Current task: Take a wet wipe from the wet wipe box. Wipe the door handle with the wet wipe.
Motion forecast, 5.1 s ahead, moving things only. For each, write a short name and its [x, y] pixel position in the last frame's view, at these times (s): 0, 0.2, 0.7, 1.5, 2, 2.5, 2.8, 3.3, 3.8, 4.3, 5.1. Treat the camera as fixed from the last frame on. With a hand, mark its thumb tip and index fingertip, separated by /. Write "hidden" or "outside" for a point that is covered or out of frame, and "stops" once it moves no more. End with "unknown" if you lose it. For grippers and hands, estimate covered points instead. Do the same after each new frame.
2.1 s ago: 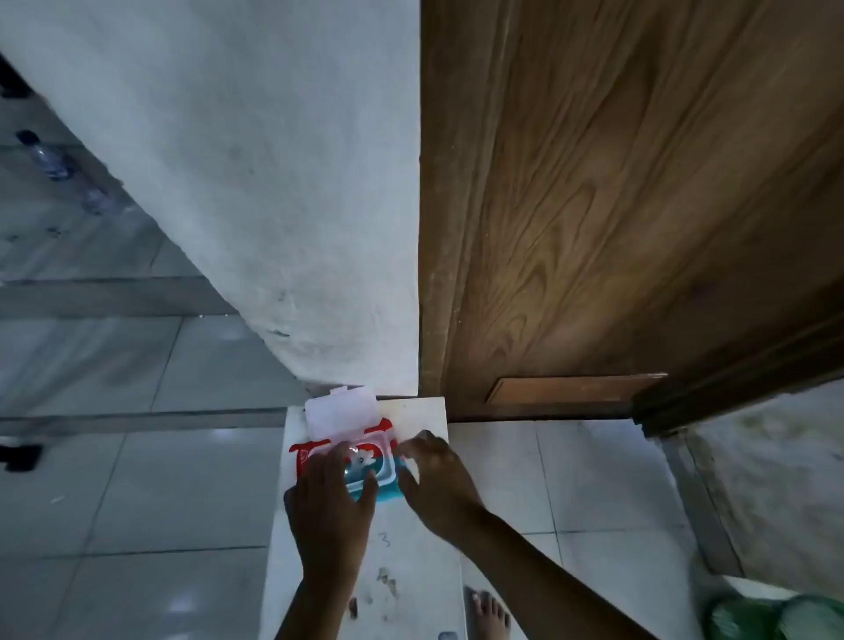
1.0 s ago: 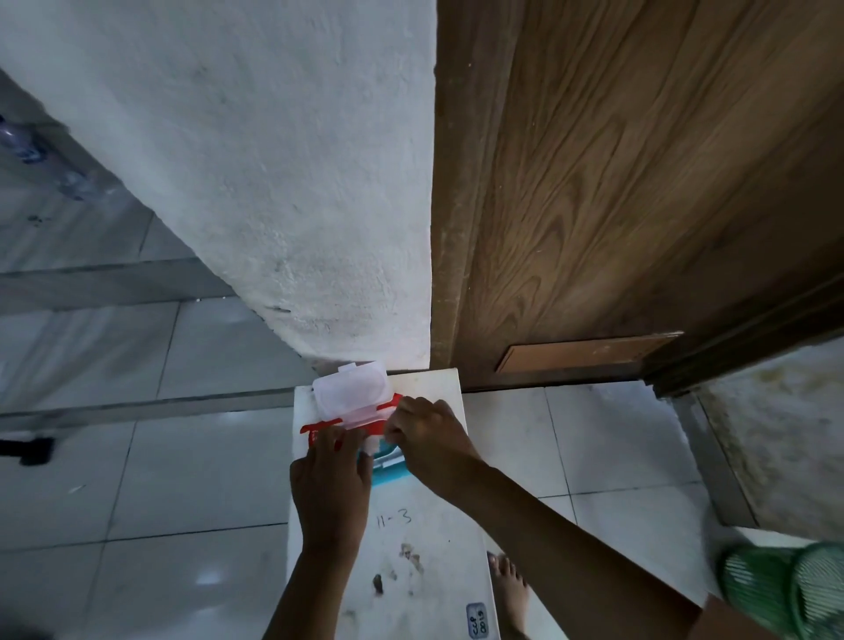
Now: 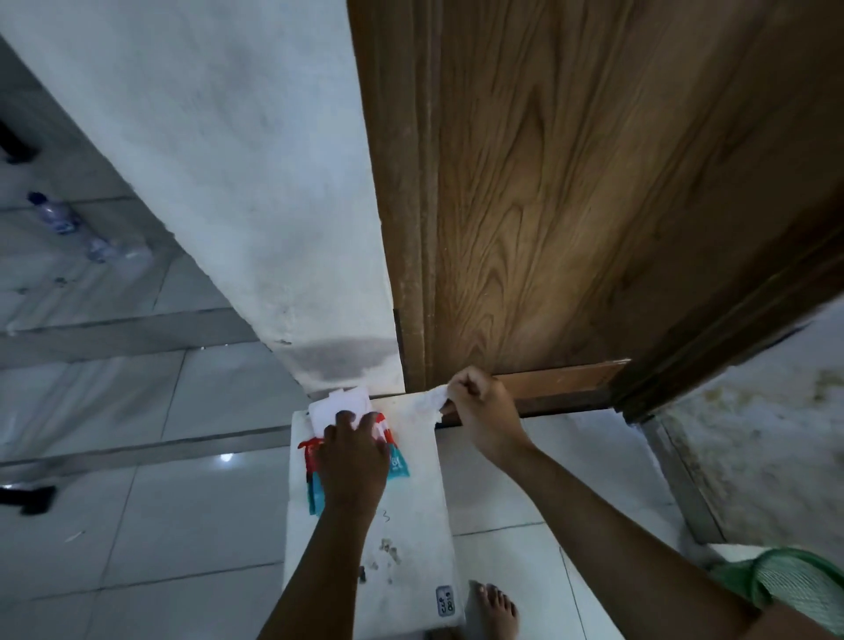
white wet wipe: [434, 400] [483, 392] [706, 342] outside outside outside outside outside outside outside outside
left hand: [392, 423]/[372, 399] [458, 390]/[448, 361] [731, 329]/[729, 320] outside outside outside outside outside outside outside outside
right hand: [452, 382]/[444, 395] [510, 372]/[498, 382] [736, 296]/[704, 320] outside outside outside outside outside outside outside outside

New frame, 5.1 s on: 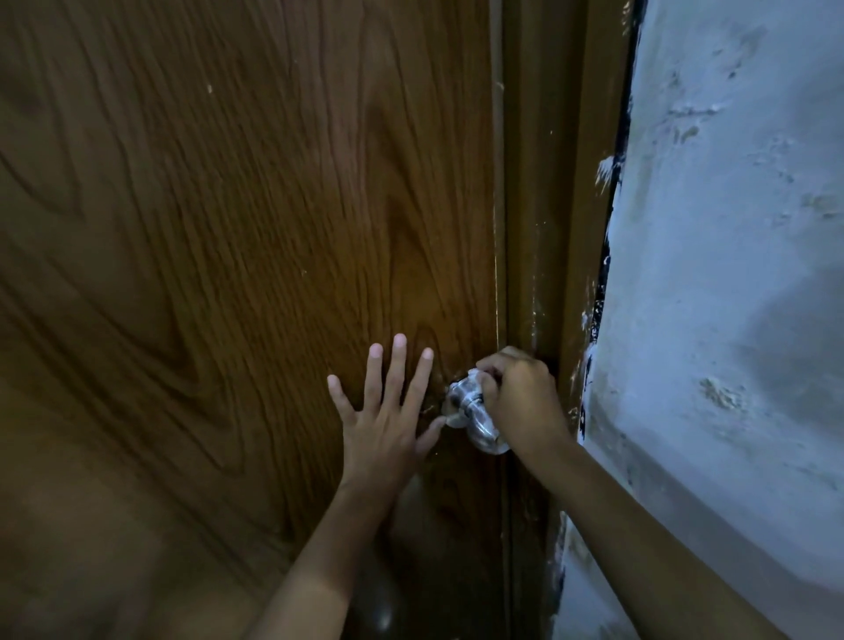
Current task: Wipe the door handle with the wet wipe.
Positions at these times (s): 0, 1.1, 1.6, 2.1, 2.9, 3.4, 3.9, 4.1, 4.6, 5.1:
white wet wipe: [475, 384] [461, 395] [458, 396] [462, 390] [468, 382] [486, 367] [449, 384] [462, 375] [472, 383] [477, 396]
left hand: [435, 414]/[420, 343] [435, 414]/[420, 345] [434, 413]/[419, 345] [432, 414]/[419, 346] [435, 414]/[420, 345] [438, 414]/[423, 347] [449, 382]/[453, 363] [456, 387]/[465, 361] [474, 401]/[485, 389] [465, 394]/[474, 387]
right hand: [486, 362]/[477, 356] [464, 388]/[452, 381] [454, 387]/[442, 378] [440, 406]/[431, 399] [467, 381]/[458, 377] [491, 369]/[483, 368] [513, 367]/[488, 356] [527, 373]/[503, 364] [528, 380]/[503, 374] [516, 376]/[496, 382]

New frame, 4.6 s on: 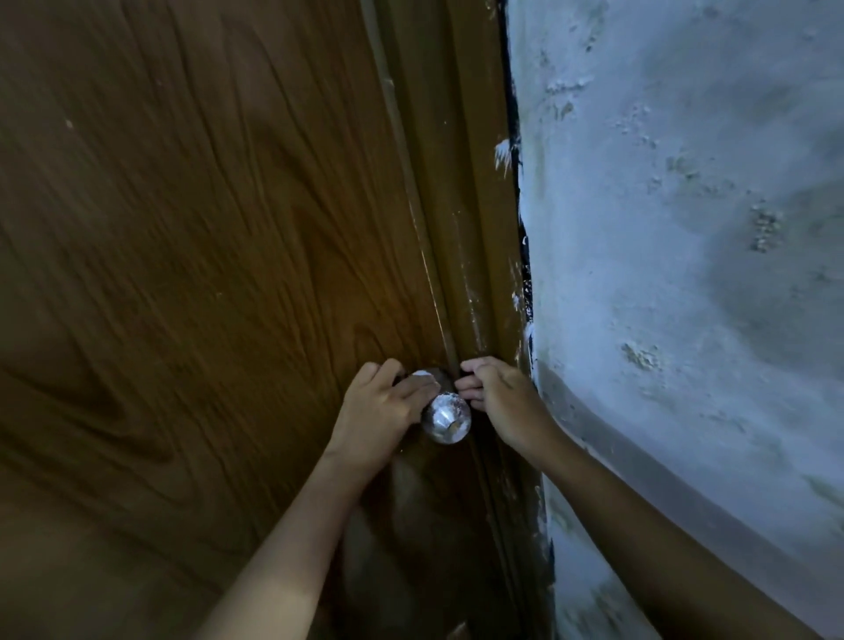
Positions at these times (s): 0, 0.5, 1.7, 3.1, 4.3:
white wet wipe: [422, 377] [427, 389] [410, 398] [397, 409] [410, 418]
left hand: [424, 395]/[436, 381] [414, 389]/[424, 381] [402, 396]/[409, 395] [384, 406]/[394, 403] [401, 421]/[406, 415]
right hand: [476, 366]/[454, 363] [466, 364]/[447, 372] [463, 360]/[446, 375] [464, 359]/[437, 387] [460, 357]/[436, 393]

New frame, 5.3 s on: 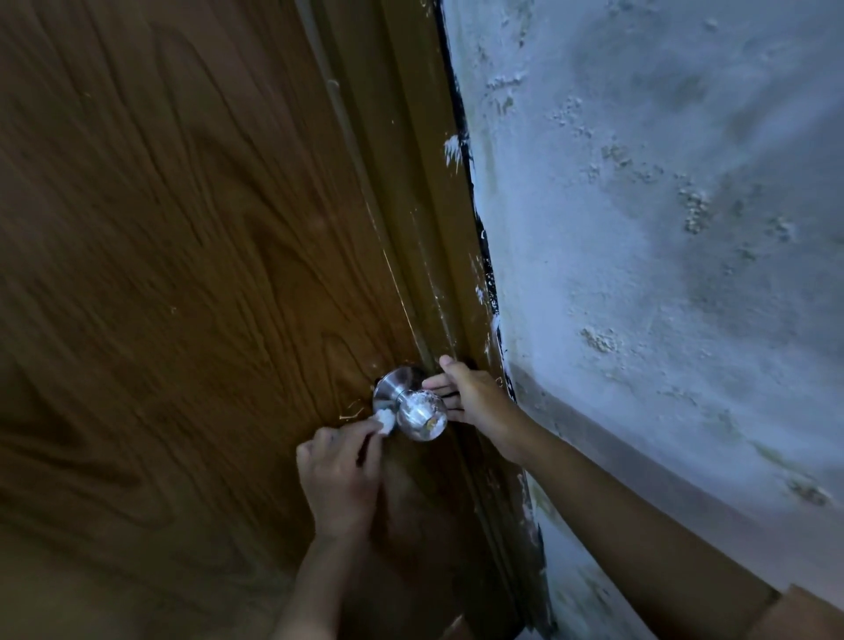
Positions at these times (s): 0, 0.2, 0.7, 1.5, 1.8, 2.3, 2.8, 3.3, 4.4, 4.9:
white wet wipe: [384, 421] [385, 379] [431, 388] [422, 375] [420, 361] [423, 378] [417, 370] [421, 386] [418, 387] [411, 391]
left hand: [374, 429]/[376, 425] [370, 396]/[374, 374] [394, 411]/[412, 403] [405, 372]/[406, 367] [385, 354]/[380, 350] [380, 403]/[375, 360] [362, 419]/[373, 360] stops
right hand: [439, 359]/[414, 385] [444, 352]/[421, 360] [445, 375]/[427, 394] [434, 367]/[409, 366] [438, 356]/[417, 353] [423, 373]/[416, 371] [400, 370]/[411, 350] [419, 389]/[422, 390] [407, 379]/[404, 374] [416, 397]/[405, 411]

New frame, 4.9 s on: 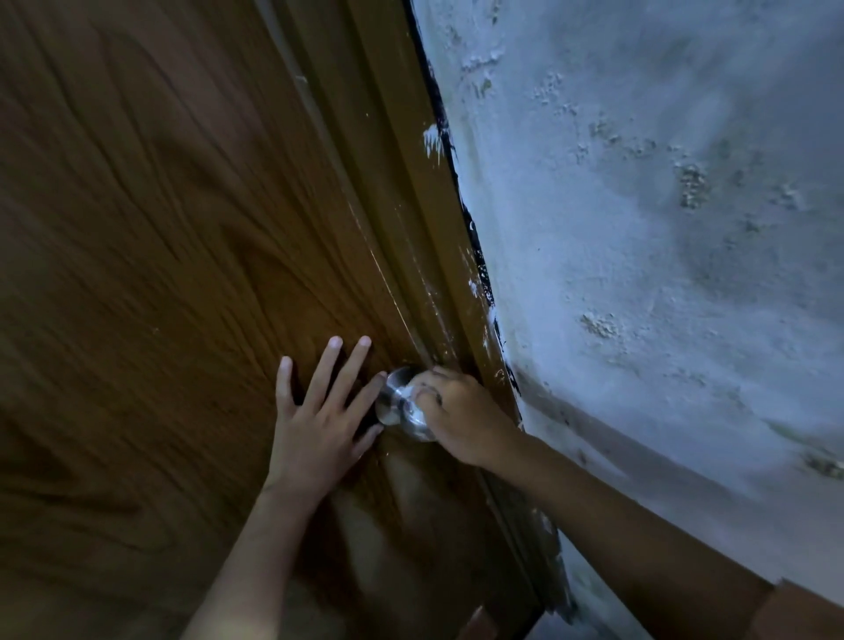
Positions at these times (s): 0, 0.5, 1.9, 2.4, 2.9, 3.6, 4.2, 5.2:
white wet wipe: [411, 392] [402, 403] [423, 409] [426, 395] [433, 404] [425, 398] [407, 417] [400, 416]
right hand: [417, 397]/[407, 412] [412, 387]/[407, 394] [447, 405]/[414, 387] [445, 427]/[419, 391] [448, 427]/[428, 390] [439, 392]/[417, 370] [422, 432]/[399, 417] [424, 440]/[394, 416]

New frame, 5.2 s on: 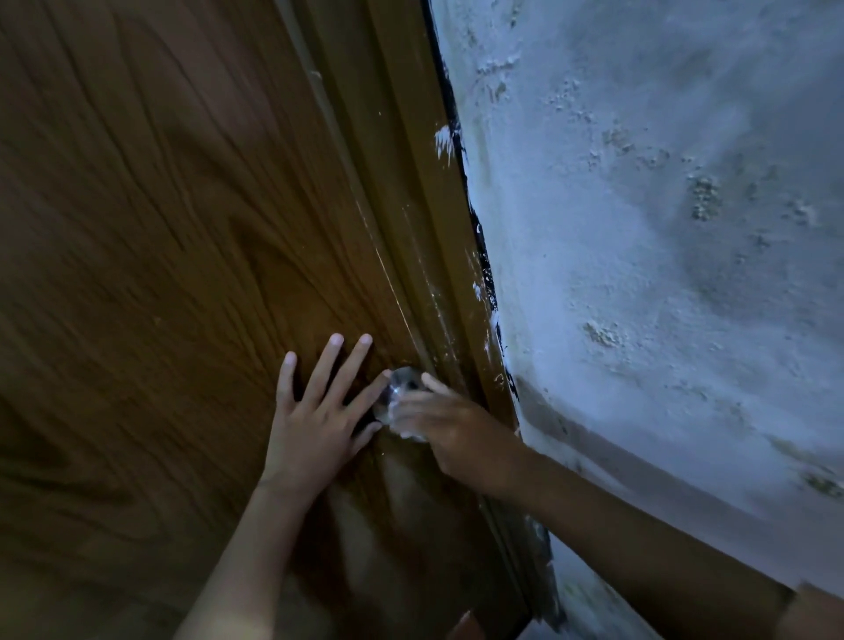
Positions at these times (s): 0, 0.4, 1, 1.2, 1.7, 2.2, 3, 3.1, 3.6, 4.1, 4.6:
white wet wipe: [398, 417] [422, 396] [453, 415] [456, 390] [414, 424] [407, 415] [447, 413] [433, 395] [431, 396] [436, 425] [422, 385]
right hand: [421, 443]/[392, 416] [438, 392]/[411, 380] [458, 414]/[440, 391] [467, 389]/[450, 368] [425, 439]/[412, 426] [420, 443]/[397, 427] [457, 404]/[436, 385] [446, 393]/[422, 375] [435, 394]/[424, 371] [452, 423]/[433, 410] [436, 373]/[420, 366]

